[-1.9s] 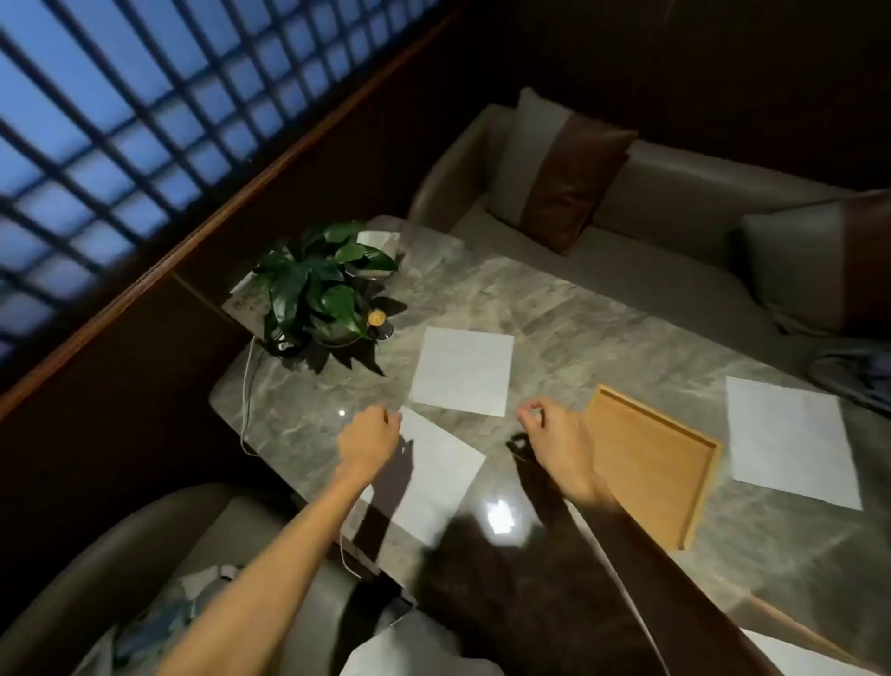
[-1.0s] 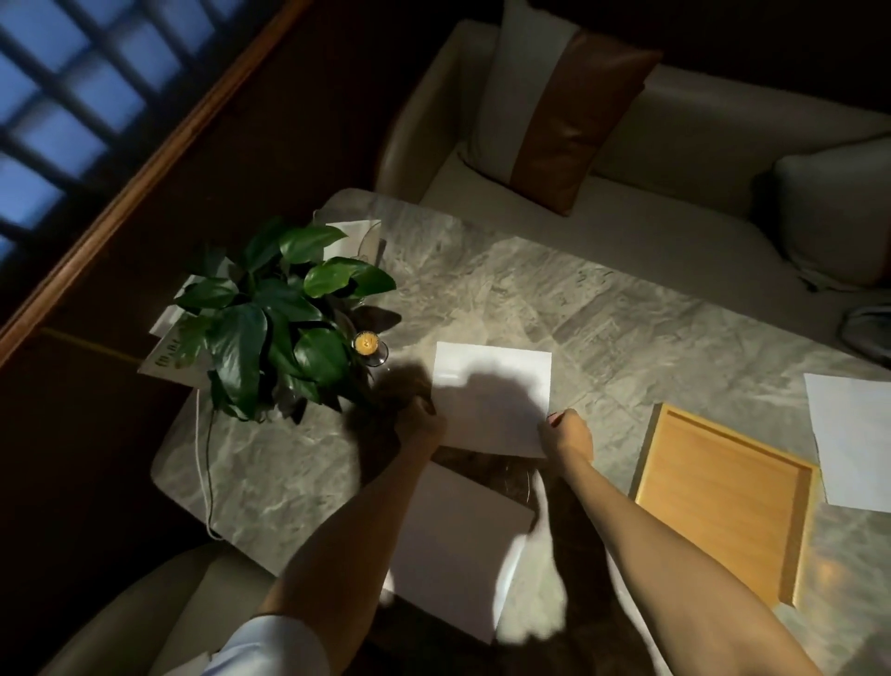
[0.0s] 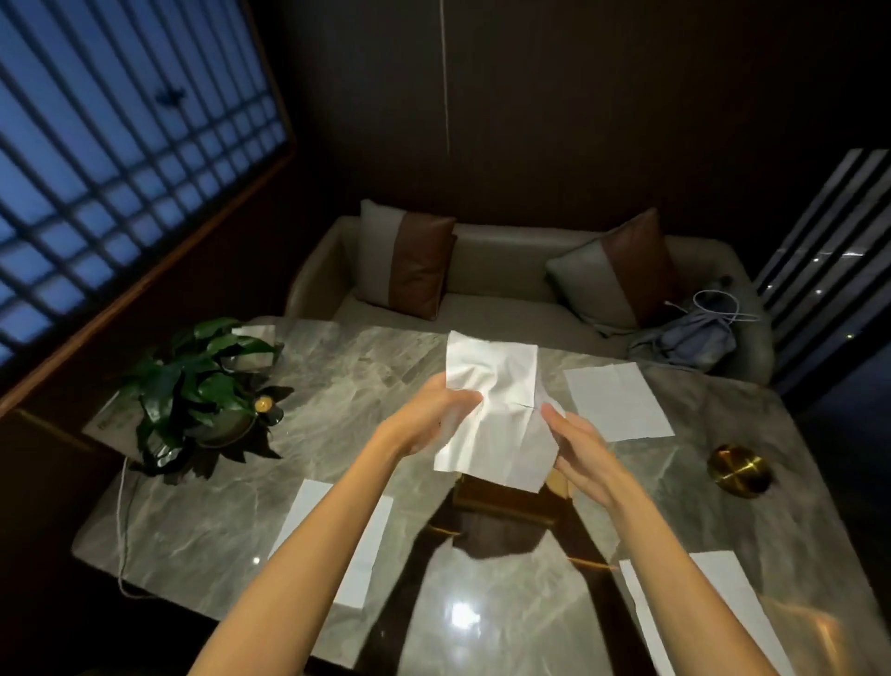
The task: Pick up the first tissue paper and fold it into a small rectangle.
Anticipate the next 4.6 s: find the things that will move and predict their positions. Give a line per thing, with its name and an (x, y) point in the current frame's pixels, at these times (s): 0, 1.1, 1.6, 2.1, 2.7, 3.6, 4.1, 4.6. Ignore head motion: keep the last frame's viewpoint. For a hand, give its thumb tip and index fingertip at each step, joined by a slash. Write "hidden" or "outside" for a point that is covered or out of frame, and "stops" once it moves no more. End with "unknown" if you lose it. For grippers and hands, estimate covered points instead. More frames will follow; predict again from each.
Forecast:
white tissue paper: (497, 411) (591, 306) (572, 292) (593, 293) (556, 284) (587, 273) stops
left hand: (481, 400)/(490, 386) (496, 278)/(525, 281) (492, 257)/(511, 253) (557, 280)/(563, 265) (537, 243)/(549, 238) (546, 234)/(552, 225) (548, 231)/(553, 221) (548, 230)/(549, 212)
right hand: (538, 406)/(525, 409) (660, 282)/(648, 282) (644, 264)/(636, 260) (590, 254)/(543, 251) (597, 259)/(610, 235) (625, 222)/(612, 217) (642, 226)/(623, 220) (640, 221)/(622, 221)

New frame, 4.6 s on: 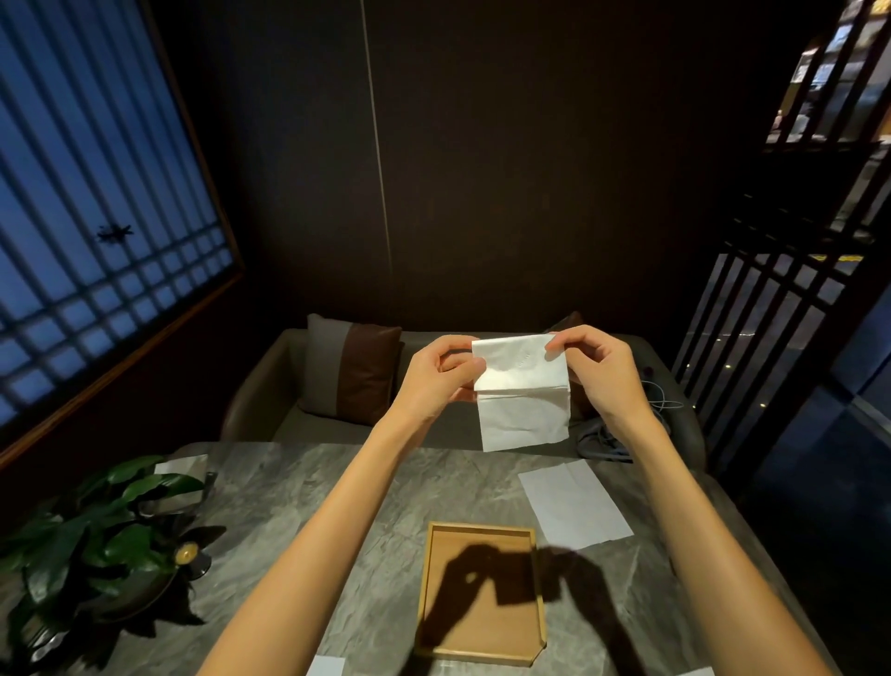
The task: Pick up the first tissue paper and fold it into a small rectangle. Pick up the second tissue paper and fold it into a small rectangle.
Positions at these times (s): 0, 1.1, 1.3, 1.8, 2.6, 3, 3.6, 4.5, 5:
white tissue paper: (522, 392) (517, 391) (520, 385) (502, 383) (476, 563) outside outside stops
white tissue paper: (327, 666) (327, 666) (327, 666) (327, 666) (327, 666) (327, 666) (327, 666) outside (234, 653)
left hand: (483, 360)/(483, 344) (479, 368)/(486, 359) (469, 358)/(477, 349) (476, 387)/(469, 365) (455, 564)/(458, 563) outside outside outside (363, 647)/(367, 609)
right hand: (561, 348)/(545, 351) (533, 368)/(523, 362) (537, 362)/(527, 367) (524, 366)/(527, 348) (493, 563)/(489, 554) outside outside outside (386, 623)/(359, 606)

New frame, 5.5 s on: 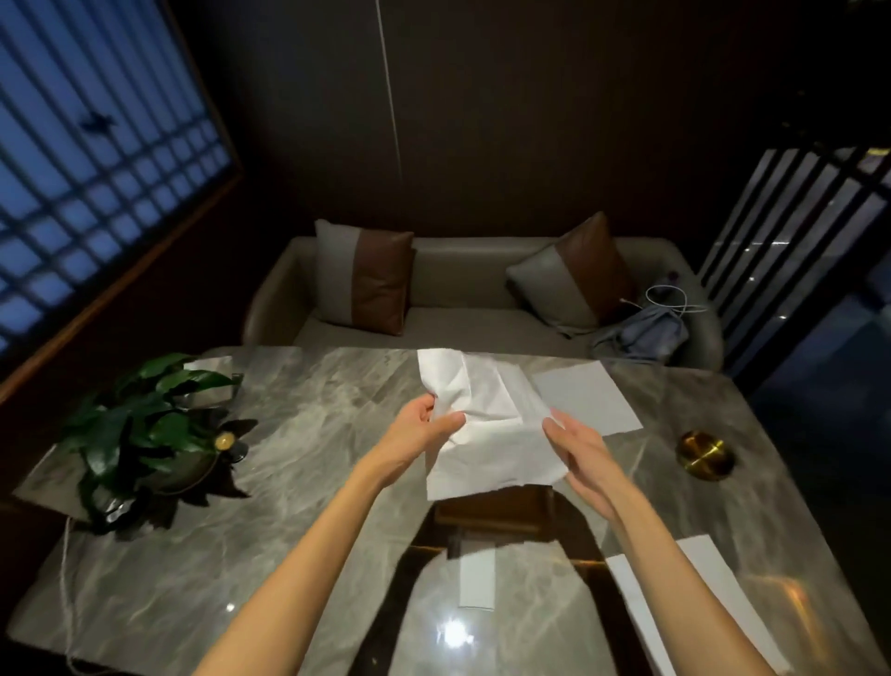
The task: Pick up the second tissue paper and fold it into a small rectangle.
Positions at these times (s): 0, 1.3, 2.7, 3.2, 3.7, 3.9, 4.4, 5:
white tissue paper: (490, 425) (533, 335) (514, 325) (522, 326) (524, 328) (518, 336) (529, 329) (530, 326)
left hand: (467, 414)/(463, 408) (457, 312)/(470, 316) (487, 303)/(497, 315) (486, 288)/(494, 268) (497, 310)/(498, 293) (494, 311)/(501, 296) (501, 315)/(507, 295) (491, 309)/(501, 312)
right hand: (540, 421)/(535, 413) (597, 322)/(587, 320) (540, 308)/(537, 287) (559, 294)/(547, 290) (569, 277)/(550, 276) (536, 317)/(534, 312) (547, 320)/(543, 303) (555, 320)/(542, 322)

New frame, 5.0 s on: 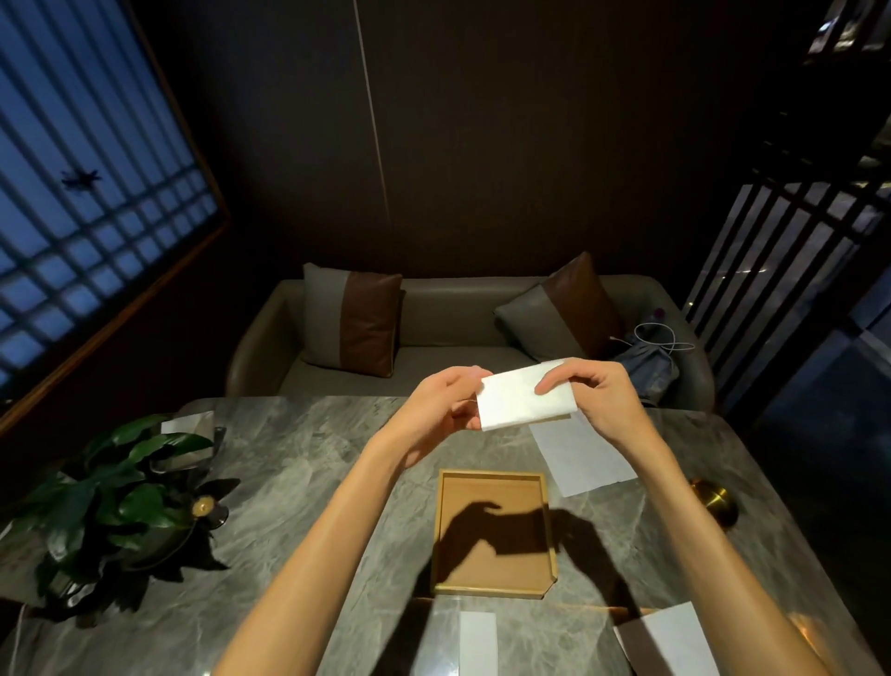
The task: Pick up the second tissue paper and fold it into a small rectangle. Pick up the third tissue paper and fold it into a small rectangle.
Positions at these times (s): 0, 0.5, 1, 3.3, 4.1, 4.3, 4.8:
white tissue paper: (526, 394) (516, 414) (493, 446) (476, 644) stops
white tissue paper: (667, 644) (667, 644) (667, 644) (693, 668) (644, 478) (611, 468) (600, 461)
left hand: (485, 374)/(495, 376) (501, 406)/(504, 411) (474, 439)/(473, 466) outside/(608, 643) (574, 446)/(558, 429) (509, 435)/(502, 424) (503, 409)/(501, 399)
right hand: (552, 385)/(539, 392) (531, 391)/(541, 345) (511, 445)/(512, 427) (728, 653)/(744, 661) (634, 458)/(628, 442) (622, 435)/(623, 425) (623, 425)/(608, 416)

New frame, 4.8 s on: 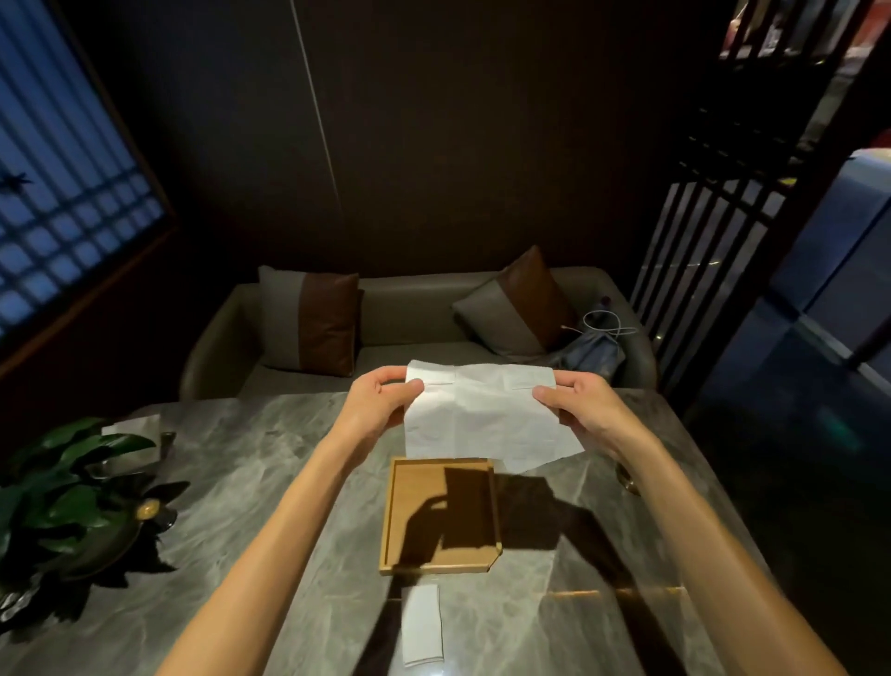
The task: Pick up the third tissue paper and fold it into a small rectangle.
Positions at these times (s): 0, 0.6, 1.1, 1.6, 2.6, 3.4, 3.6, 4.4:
white tissue paper: (482, 410) (505, 351) (504, 355) (501, 360) (492, 412) (494, 390) (492, 385) (485, 410)
left hand: (423, 382)/(423, 374) (429, 352)/(446, 347) (432, 331)/(437, 326) (424, 337)/(435, 345) (434, 444)/(453, 443) (429, 370)/(433, 362) (424, 361)/(429, 359) (490, 388)/(494, 380)
right hand: (532, 389)/(521, 383) (568, 348)/(554, 328) (563, 330)/(554, 331) (559, 327)/(547, 324) (550, 435)/(540, 441) (551, 363)/(549, 347) (548, 362)/(550, 350) (474, 349)/(468, 352)

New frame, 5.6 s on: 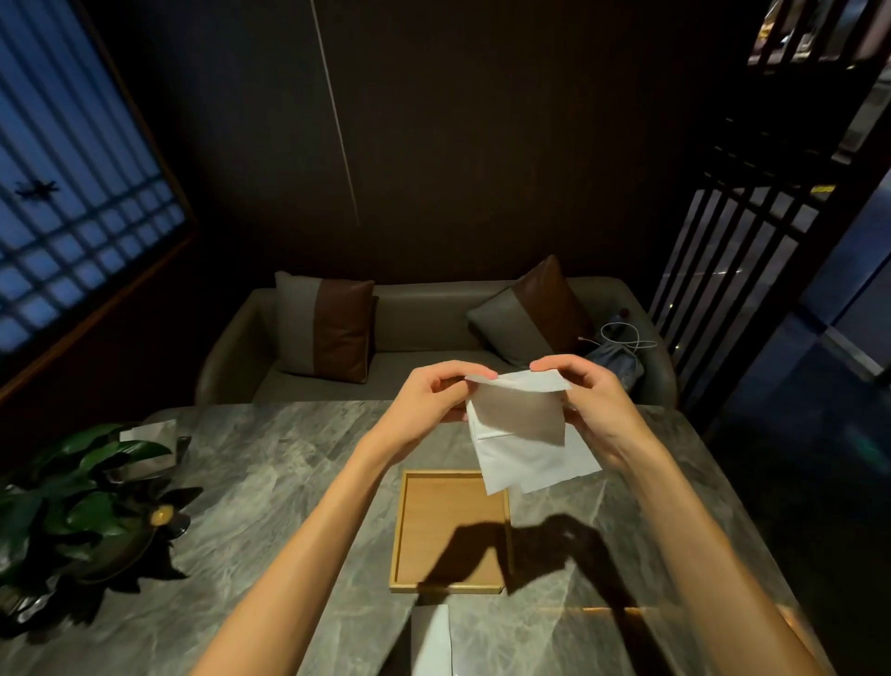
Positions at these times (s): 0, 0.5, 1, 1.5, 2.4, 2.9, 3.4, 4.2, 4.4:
white tissue paper: (517, 425) (527, 410) (510, 404) (521, 402) (472, 398) (474, 402) (446, 480) (427, 645) (431, 643)
left hand: (473, 380)/(496, 370) (476, 358)/(501, 369) (479, 372)/(480, 357) (477, 391)/(489, 385) (460, 396)/(455, 389) (459, 400)/(464, 407) (433, 500)/(419, 463) (415, 650)/(411, 625) (414, 641)/(414, 627)
right hand: (539, 376)/(528, 368) (555, 353)/(541, 350) (531, 373)/(518, 376) (535, 387)/(526, 381) (487, 391)/(486, 379) (483, 377)/(492, 348) (460, 479)/(477, 439) (442, 646)/(456, 633) (448, 648)/(450, 644)

